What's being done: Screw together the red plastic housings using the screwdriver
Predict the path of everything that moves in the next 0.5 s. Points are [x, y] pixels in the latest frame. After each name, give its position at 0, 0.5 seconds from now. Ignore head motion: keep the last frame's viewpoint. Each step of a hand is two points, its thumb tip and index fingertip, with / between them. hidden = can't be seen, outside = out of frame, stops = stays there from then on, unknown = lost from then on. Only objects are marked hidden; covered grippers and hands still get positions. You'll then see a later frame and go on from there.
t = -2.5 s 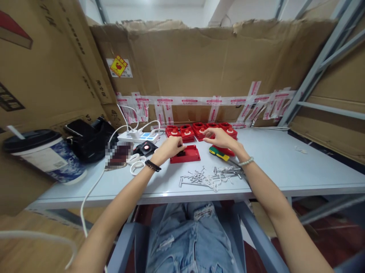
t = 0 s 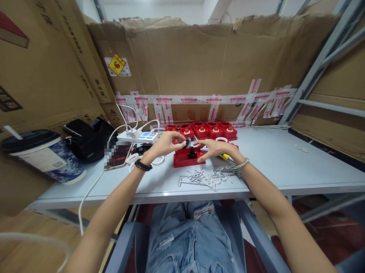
left hand: [184, 144]/[185, 143] [193, 149]/[194, 146]
right hand: [200, 162]/[193, 145] [196, 155]/[192, 144]

